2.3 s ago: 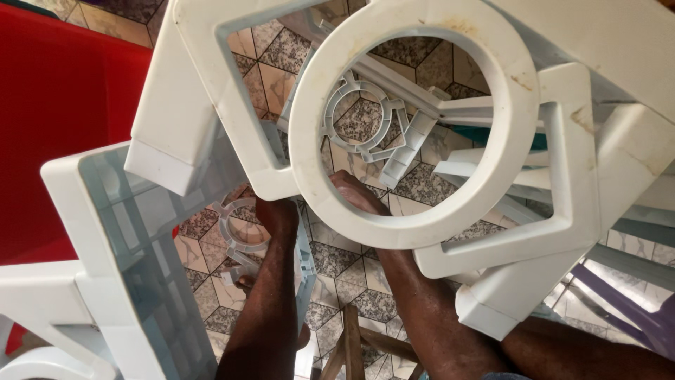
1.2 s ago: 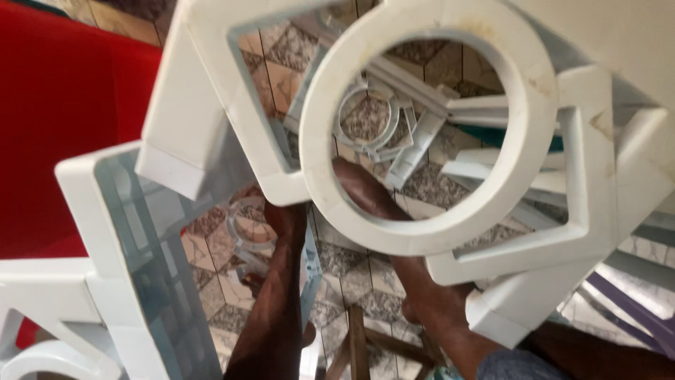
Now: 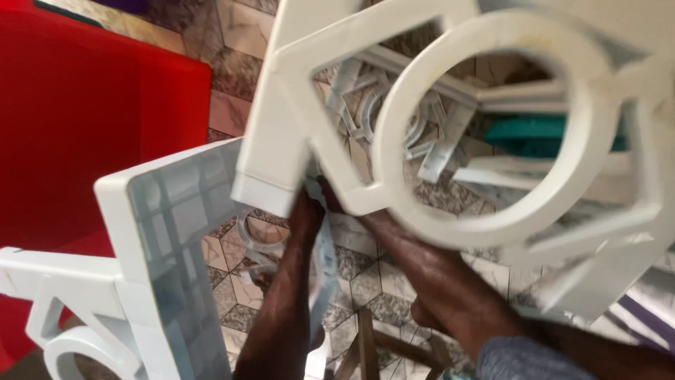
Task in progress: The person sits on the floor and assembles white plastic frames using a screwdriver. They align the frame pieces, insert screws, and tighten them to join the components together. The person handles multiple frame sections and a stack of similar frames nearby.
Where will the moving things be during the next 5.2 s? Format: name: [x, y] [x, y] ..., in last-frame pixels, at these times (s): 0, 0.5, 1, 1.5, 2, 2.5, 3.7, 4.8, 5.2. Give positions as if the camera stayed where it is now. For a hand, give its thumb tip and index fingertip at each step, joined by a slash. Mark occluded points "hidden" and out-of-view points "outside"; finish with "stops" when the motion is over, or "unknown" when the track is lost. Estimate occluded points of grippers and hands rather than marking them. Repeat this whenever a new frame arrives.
red-handled screwdriver: hidden hidden hidden [315, 193] [320, 224] [367, 282] [430, 341] [467, 303] [382, 359]
white rectangular frame with attached ring panel: [200, 259] [192, 255] [169, 287] [182, 303] [188, 356] [232, 362] [316, 368] [338, 323] [326, 333]
left hand: [318, 195]/[307, 180] [313, 197]/[302, 184] [141, 336]/[79, 328] [140, 374]/[78, 330] [174, 345]/[82, 341] [229, 334]/[173, 301] [223, 367]/[231, 334] [182, 331]/[164, 297] [183, 338]/[163, 305]
right hand: [321, 204]/[311, 198] [334, 205]/[328, 201] [324, 196]/[320, 182] [314, 204]/[316, 191] [326, 240]/[331, 239] [384, 308]/[397, 313] outside/[414, 320] [437, 376]/[439, 291] outside/[352, 330]

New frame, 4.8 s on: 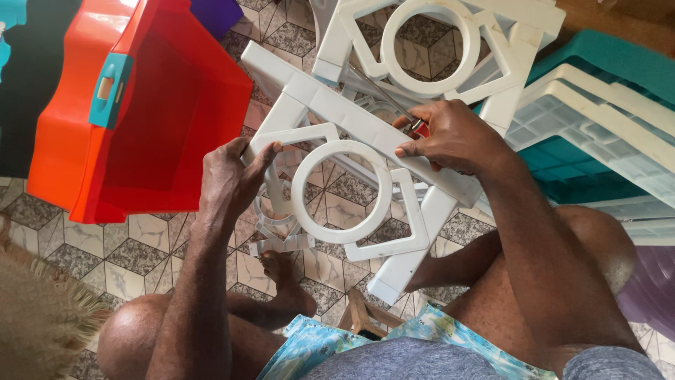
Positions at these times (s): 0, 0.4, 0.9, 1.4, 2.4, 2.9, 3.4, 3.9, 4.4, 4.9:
red-handled screwdriver: [409, 120] [374, 133] [362, 137] [368, 141] [375, 138] [372, 133] [372, 135] [372, 129] [372, 125] [384, 117]
white rectangular frame with attached ring panel: [353, 148] [346, 143] [309, 140] [279, 123] [300, 96] [295, 92] [314, 114] [341, 142] [354, 140] [363, 132]
white plastic ring panel: [276, 211] [276, 211] [276, 211] [276, 211] [282, 202] [275, 199] [259, 210] [196, 213] [76, 242] [238, 213]
left hand: [278, 148]/[257, 154] [281, 145]/[260, 152] [212, 159]/[227, 164] [268, 214]/[270, 217] [263, 215]/[255, 214] [258, 208]/[249, 206] [252, 215]/[243, 217] [190, 220]/[186, 217] [7, 269]/outside [190, 168]/[190, 161]
right hand: [398, 154]/[400, 129] [361, 163]/[363, 117] [361, 163]/[359, 124] [365, 154]/[363, 130] [371, 149]/[365, 125] [367, 146]/[362, 123] [370, 150]/[367, 127] [372, 147]/[371, 122] [375, 144]/[369, 107] [378, 143]/[372, 124]

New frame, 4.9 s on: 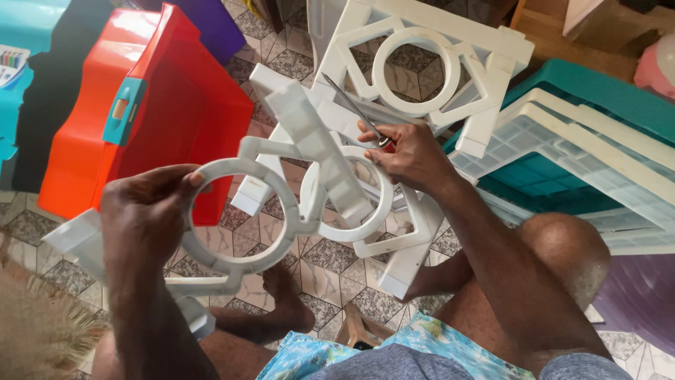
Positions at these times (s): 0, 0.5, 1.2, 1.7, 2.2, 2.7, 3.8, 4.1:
red-handled screwdriver: [374, 132] [390, 126] [403, 119] [306, 170] [312, 166] [314, 162] [321, 147] [324, 152]
white rectangular frame with attached ring panel: [353, 142] [348, 139] [347, 144] [347, 144] [347, 144] [347, 144] [355, 163] [357, 163]
white plastic ring panel: [238, 216] [298, 214] [301, 215] [299, 219] [298, 217] [298, 213] [299, 202] [307, 205]
left hand: [197, 174]/[196, 167] [276, 177]/[273, 168] [286, 178]/[276, 172] [286, 179]/[277, 173] [279, 174]/[267, 175] [153, 155]/[161, 154] [310, 240]/[323, 220] [309, 239]/[324, 224]
right hand: [369, 155]/[363, 138] [378, 146]/[367, 135] [391, 128]/[392, 112] [317, 196]/[314, 159] [316, 197]/[323, 158] [320, 192]/[326, 155] [320, 177]/[330, 141] [324, 175]/[325, 143]

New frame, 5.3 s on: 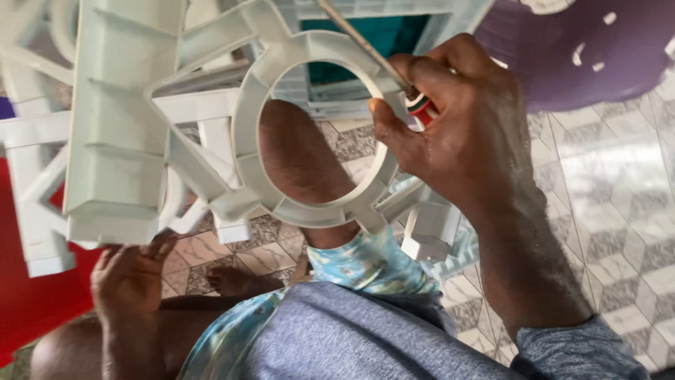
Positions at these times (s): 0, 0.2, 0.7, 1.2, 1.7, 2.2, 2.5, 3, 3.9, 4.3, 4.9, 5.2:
red-handled screwdriver: [401, 82] [474, 110] [511, 170] [488, 226] [474, 231] [471, 229] [471, 227] [469, 227] [410, 107] [153, 112] [117, 109] [126, 111]
white rectangular frame with attached ring panel: [132, 132] [141, 145] [154, 151] [142, 141] [134, 137] [129, 133] [123, 127] [127, 129] [115, 151] [82, 169] [87, 150] [110, 150]
white plastic ring panel: [319, 129] [403, 131] [460, 180] [452, 219] [444, 223] [440, 224] [439, 221] [439, 222] [425, 264] [425, 264] hidden hidden
left hand: [133, 249]/[135, 242] [128, 251]/[135, 244] [124, 257]/[130, 239] [123, 246]/[130, 228] [108, 244]/[114, 224] [112, 231]/[100, 213] [111, 223]/[98, 211] [111, 231]/[102, 218] [124, 226]/[133, 213] [122, 239]/[137, 222] [128, 241]/[145, 222] [56, 279]/[99, 241]
right hand: [372, 109]/[396, 62] [438, 123]/[467, 90] [493, 185]/[509, 171] [474, 228]/[487, 222] [461, 237]/[474, 235] [459, 237]/[469, 237] [460, 234]/[469, 234] [456, 233]/[472, 231] [399, 112]/[401, 118] [139, 124]/[151, 111] [130, 142]/[142, 105] [132, 142]/[153, 111]

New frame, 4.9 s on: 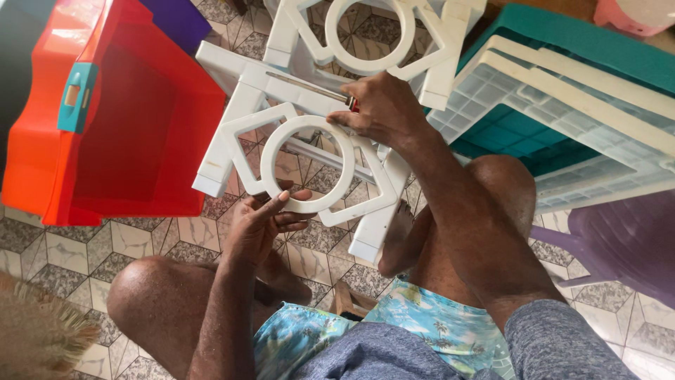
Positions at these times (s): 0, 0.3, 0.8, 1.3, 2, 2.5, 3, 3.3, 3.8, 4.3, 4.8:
red-handled screwdriver: [335, 96] [338, 100] [340, 114] [355, 135] [373, 110] [348, 145] [348, 148] [348, 140] [348, 146] [358, 155] [387, 154]
white rectangular frame with attached ring panel: [311, 116] [311, 121] [302, 136] [285, 148] [297, 146] [284, 144] [277, 132] [269, 128] [271, 131] [263, 123] [260, 133]
left hand: [280, 196]/[289, 186] [215, 193]/[241, 178] [180, 198]/[202, 185] [184, 214]/[198, 201] [267, 265]/[266, 244] [292, 279]/[297, 255] [305, 271]/[306, 251] [309, 253]/[298, 223] [239, 99]/[245, 115] [248, 90]/[261, 104] [282, 142]/[267, 131]
right hand: [328, 124]/[350, 102] [328, 125]/[351, 109] [326, 137]/[343, 130] [335, 160]/[355, 157] [354, 124]/[347, 109] [340, 174]/[336, 147] [338, 171]/[339, 154] [336, 169]/[338, 153] [341, 175]/[341, 162] [354, 190]/[359, 177] [380, 181]/[370, 170]

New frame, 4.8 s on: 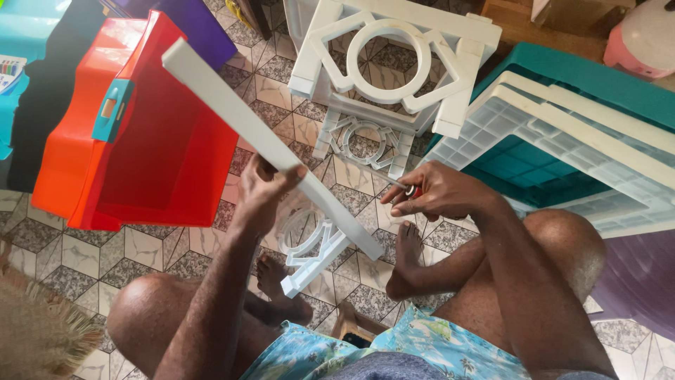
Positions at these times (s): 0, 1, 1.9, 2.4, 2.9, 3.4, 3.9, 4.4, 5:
red-handled screwdriver: [403, 188] [363, 183] [358, 194] [347, 195] [338, 213] [378, 219] [373, 195] [383, 233] [358, 236]
white rectangular frame with attached ring panel: [280, 158] [287, 155] [295, 161] [288, 166] [290, 175] [294, 178] [294, 177] [285, 187] [285, 180]
left hand: [302, 171]/[285, 155] [373, 246]/[338, 202] [285, 207]/[294, 207] [294, 154]/[265, 152] [295, 165]/[270, 160] [298, 168]/[266, 155] [305, 173]/[254, 144] [287, 195]/[239, 168] [296, 187]/[246, 166]
right hand: [394, 215]/[384, 201] [346, 215]/[337, 181] [344, 227]/[340, 212] [335, 230]/[332, 215] [327, 253]/[329, 237] [355, 197]/[346, 210] [366, 198]/[360, 184] [385, 241]/[369, 223] [359, 246]/[354, 232]

